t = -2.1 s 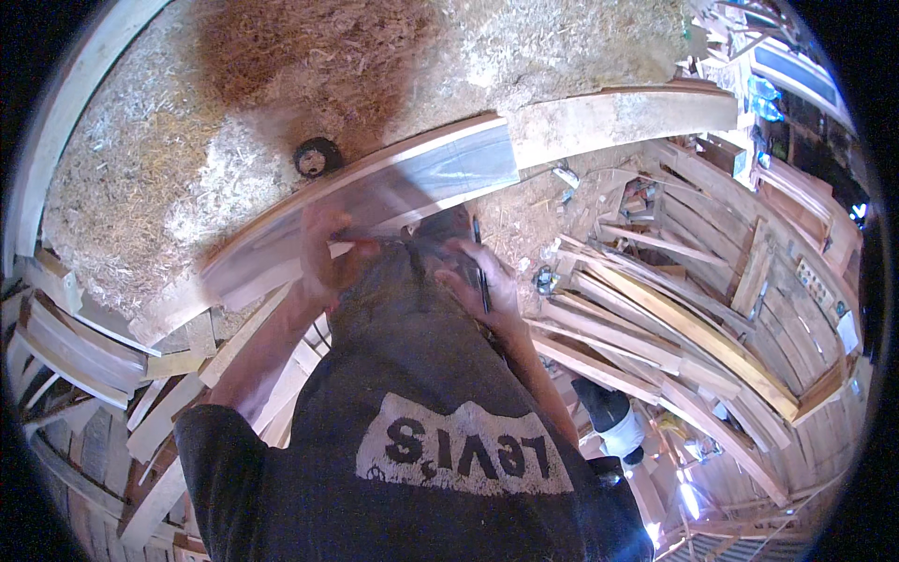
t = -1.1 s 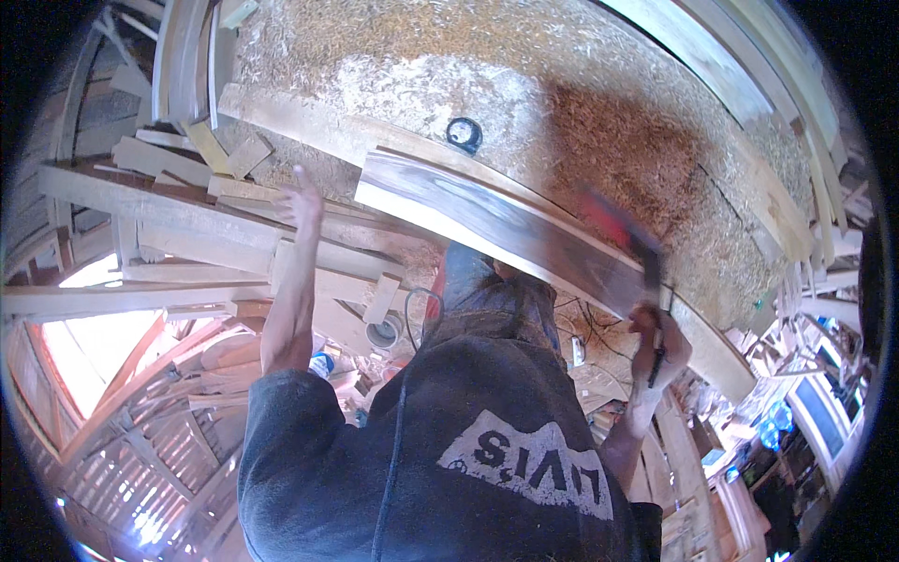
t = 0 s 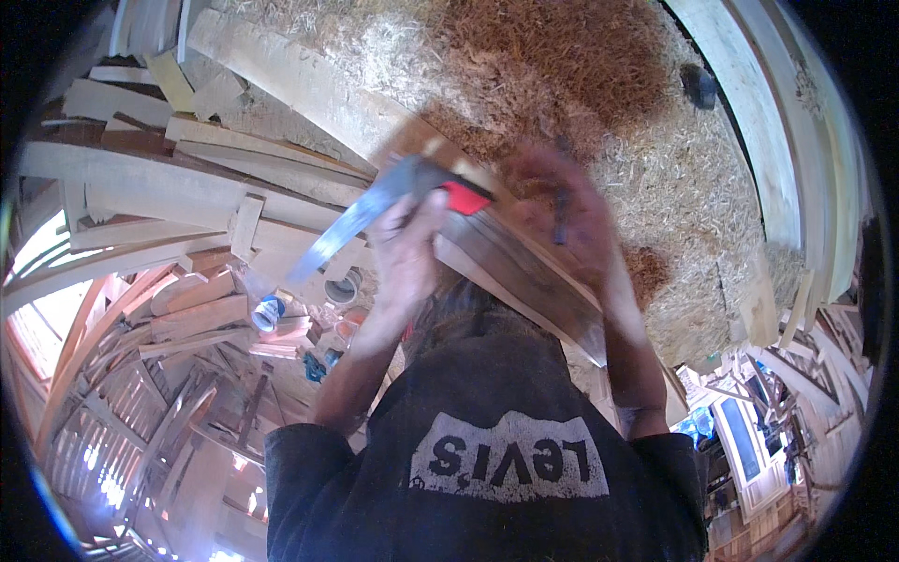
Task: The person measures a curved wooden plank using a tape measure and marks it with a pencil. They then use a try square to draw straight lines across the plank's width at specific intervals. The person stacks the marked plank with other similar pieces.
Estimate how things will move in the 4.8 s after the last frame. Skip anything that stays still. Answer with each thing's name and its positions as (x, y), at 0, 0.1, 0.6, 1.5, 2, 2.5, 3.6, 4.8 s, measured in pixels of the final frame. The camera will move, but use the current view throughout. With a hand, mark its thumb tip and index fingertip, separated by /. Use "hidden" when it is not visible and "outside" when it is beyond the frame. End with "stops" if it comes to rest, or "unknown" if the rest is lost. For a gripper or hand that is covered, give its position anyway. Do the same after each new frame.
steel try square with red handle: (400, 183) (434, 193) (452, 219) (454, 225) (453, 227) (453, 226) (450, 227) (440, 240)
black pencil: (559, 211) (527, 193) (526, 201) (535, 222) (535, 218) (534, 219) (534, 216) (447, 176)
left hand: (435, 195)/(433, 196) (479, 199)/(486, 196) (536, 250)/(523, 201) (542, 269)/(525, 208) (543, 273)/(526, 208) (543, 273)/(524, 208) (539, 266)/(525, 206) (554, 245)/(539, 202)
right hand: (514, 209)/(525, 157) (488, 211)/(495, 175) (517, 216)/(502, 199) (526, 226)/(510, 207) (525, 225)/(511, 206) (523, 224)/(511, 208) (525, 221)/(514, 200) (436, 205)/(445, 194)

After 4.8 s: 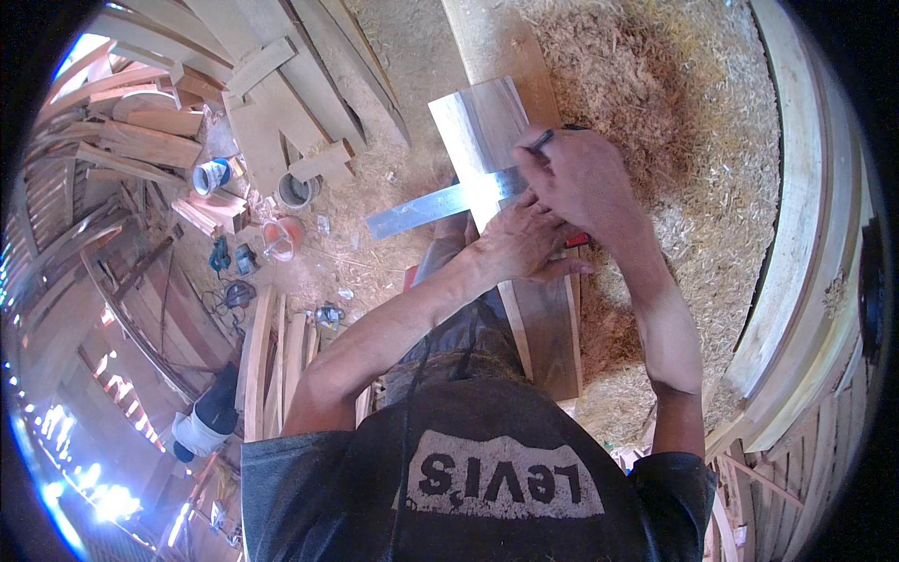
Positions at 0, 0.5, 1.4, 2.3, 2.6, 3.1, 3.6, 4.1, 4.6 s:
steel try square with red handle: (471, 194) (467, 197) (495, 191) (497, 181) (498, 180) (488, 182) (468, 189) stops
black pencil: (541, 140) (497, 153) (595, 243) (582, 238) (581, 235) (637, 207) (546, 140) (552, 129) (537, 141)
left hand: (580, 270)/(588, 224) (576, 260)/(590, 216) (561, 269)/(582, 220) unknown
right hand: (510, 157)/(522, 154) (508, 163)/(526, 160) (574, 235)/(585, 213) (555, 225)/(572, 205) (555, 224)/(571, 204) (602, 186)/(592, 174) (522, 145)/(533, 155) (525, 151)/(544, 152) (523, 149)/(533, 149)

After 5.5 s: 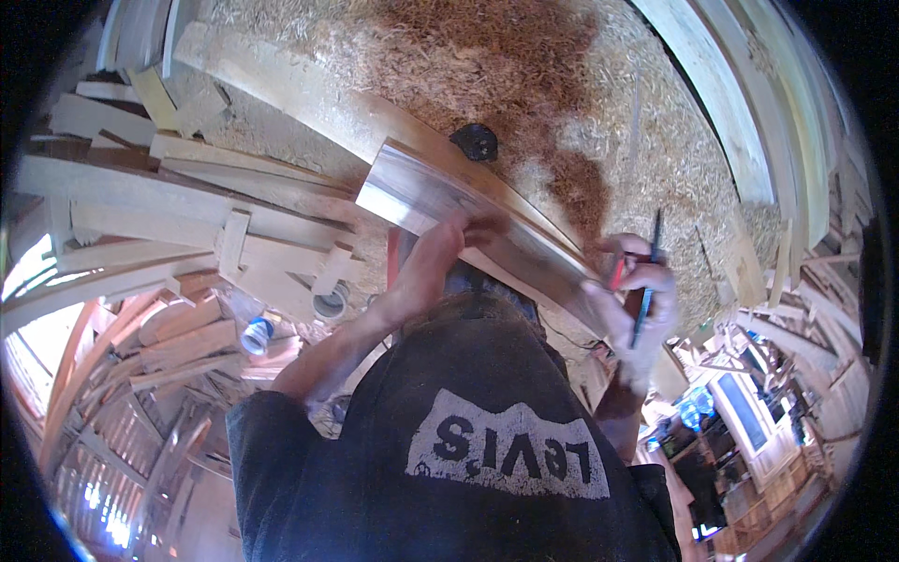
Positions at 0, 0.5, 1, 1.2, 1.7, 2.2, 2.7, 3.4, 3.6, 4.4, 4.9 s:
steel try square with red handle: (612, 270) (355, 157) (356, 168) (365, 174) (362, 174) (362, 175) (390, 177) (331, 147) (330, 175) (355, 149) (354, 150)
black pencil: (648, 278) (522, 260) (521, 257) (555, 285) (466, 270) (524, 261) (560, 256) (559, 255) (550, 253) (510, 266) (431, 217)
short dark-grained wooden plank: (492, 232) (497, 238) (495, 239) (495, 240) (495, 240) (495, 240) (506, 241) (501, 223) (480, 224) (485, 209) (485, 209)
left hand: (462, 226)/(495, 213) (340, 157)/(342, 172) (357, 168)/(347, 169) (363, 170)/(363, 164) (355, 167)/(365, 161) (349, 171)/(357, 163) (369, 176)/(373, 151) (321, 134)/(331, 131) (330, 160)/(337, 141) (351, 139)/(352, 129) (344, 139)/(347, 128)
right hand: (591, 279)/(617, 270) (491, 276)/(519, 255) (507, 275)/(520, 252) (516, 269)/(544, 274) (473, 254)/(464, 234) (493, 246)/(534, 225) (542, 285)/(561, 237) (506, 266)/(547, 241) (522, 274)/(542, 248) (457, 244)/(488, 240) (413, 208)/(420, 203)

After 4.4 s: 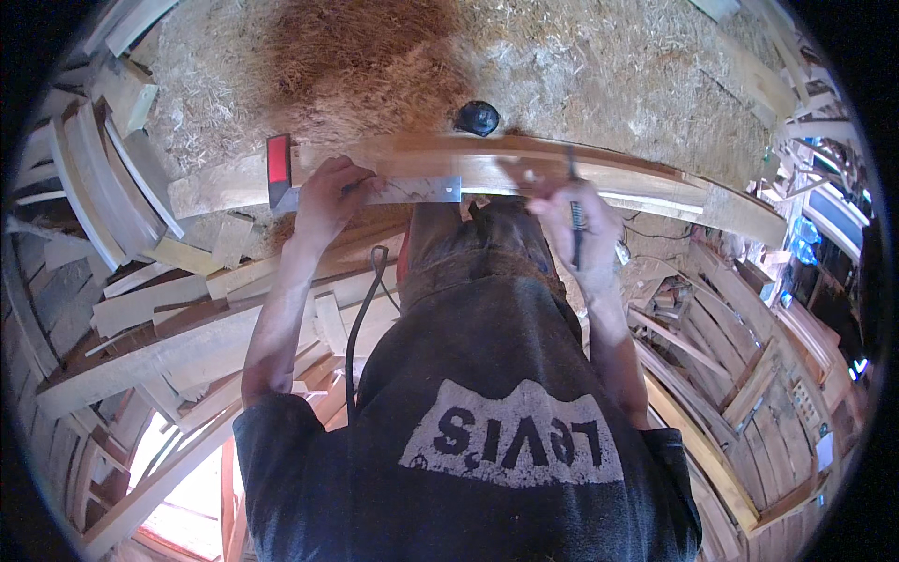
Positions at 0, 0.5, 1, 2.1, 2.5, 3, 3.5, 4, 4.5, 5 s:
steel try square with red handle: (386, 191) (386, 193) (387, 192) (379, 193) (379, 192) (379, 191) (380, 191) (382, 189) (467, 228) (595, 204)
black pencil: (575, 208) (485, 206) (486, 207) (474, 174) (476, 182) (473, 181) (472, 181) (489, 165) (576, 256) (668, 258)
left hand: (378, 186)/(372, 178) (371, 189)/(368, 180) (374, 188)/(370, 179) (380, 188)/(374, 179) (380, 187)/(375, 177) (380, 186)/(375, 176) (380, 186)/(376, 176) (379, 184)/(375, 173) (450, 230)/(446, 218) (576, 199)/(571, 188)
right hand: (520, 216)/(543, 197) (466, 208)/(469, 201) (468, 206)/(468, 199) (440, 179)/(440, 169) (439, 180)/(442, 175) (439, 180)/(440, 176) (439, 180)/(439, 176) (453, 164)/(453, 158) (542, 230)/(532, 225) (662, 227)/(655, 226)

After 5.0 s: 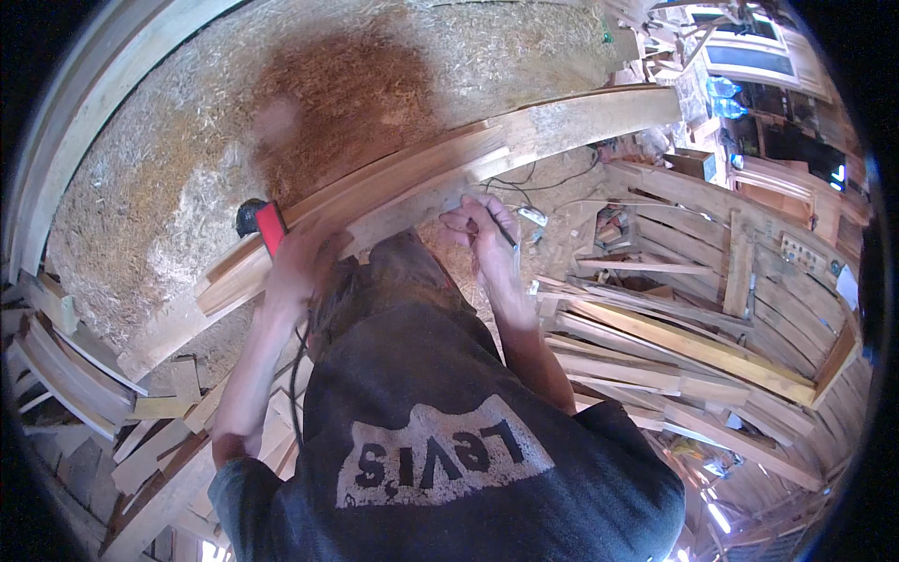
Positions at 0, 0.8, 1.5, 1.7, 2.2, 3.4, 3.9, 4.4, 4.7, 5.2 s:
steel try square with red handle: (368, 229) (383, 207) (379, 212) (379, 212) (378, 211) (381, 208) (408, 116) (445, 127) stops
black pencil: (496, 225) (508, 188) (513, 188) (513, 188) (511, 188) (517, 174) (491, 227) (481, 201) (482, 199) (526, 195)
left hand: (342, 240)/(339, 230) (364, 208)/(347, 219) (365, 209)/(354, 217) (367, 209)/(356, 219) (365, 208)/(354, 220) (363, 211)/(350, 223) (411, 131)/(405, 142) (438, 218)/(458, 157) (427, 210)/(458, 165) (428, 207)/(456, 164)
right hand: (468, 199)/(461, 201) (476, 167)/(468, 177) (476, 168)/(469, 178) (476, 168)/(469, 179) (478, 168)/(469, 178) (488, 162)/(487, 152) (464, 211)/(457, 180) (459, 186)/(447, 179) (464, 180)/(448, 175) (519, 166)/(515, 156)

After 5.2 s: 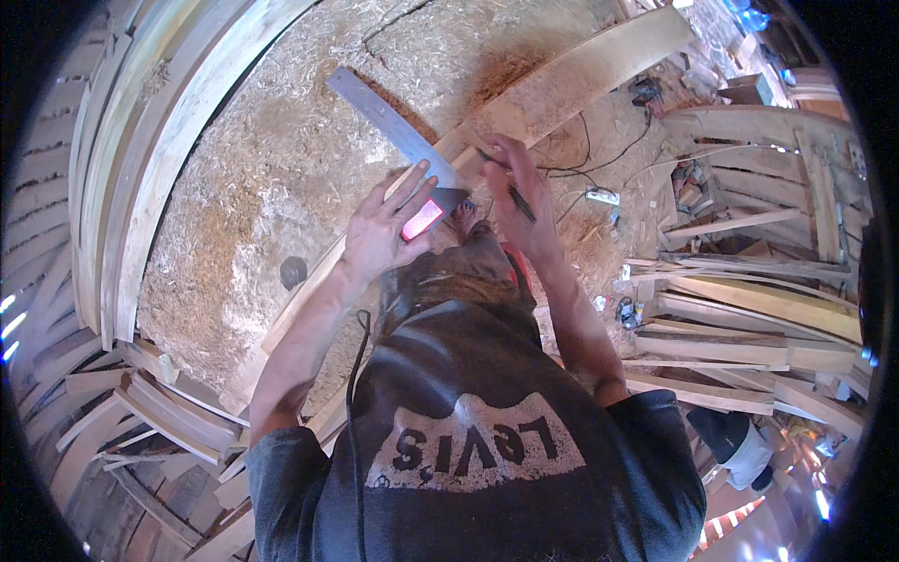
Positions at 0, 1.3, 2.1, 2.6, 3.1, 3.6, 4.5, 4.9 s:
steel try square with red handle: (416, 146) (298, 289) (290, 307) (288, 309) (287, 308) (302, 316) (256, 267) (344, 71)
black pencil: (510, 188) (366, 297) (325, 281) (324, 279) (327, 271) (266, 320) (279, 273) (397, 128)
short dark-grained wooden plank: (354, 236) (354, 236) (340, 276) (333, 280) (331, 280) (323, 285) (327, 292) (369, 247)
left hand: (426, 230)/(434, 180) (330, 323)/(320, 316) (318, 317)/(319, 315) (317, 318)/(316, 317) (316, 318)/(317, 315) (317, 315)/(317, 311) (318, 304)/(306, 291) (399, 240)/(385, 208)
right hand: (486, 162)/(484, 151) (353, 317)/(331, 292) (319, 297)/(303, 283) (322, 295)/(305, 280) (323, 288)/(310, 275) (276, 331)/(282, 320) (303, 300)/(283, 285) (391, 168)/(365, 138)

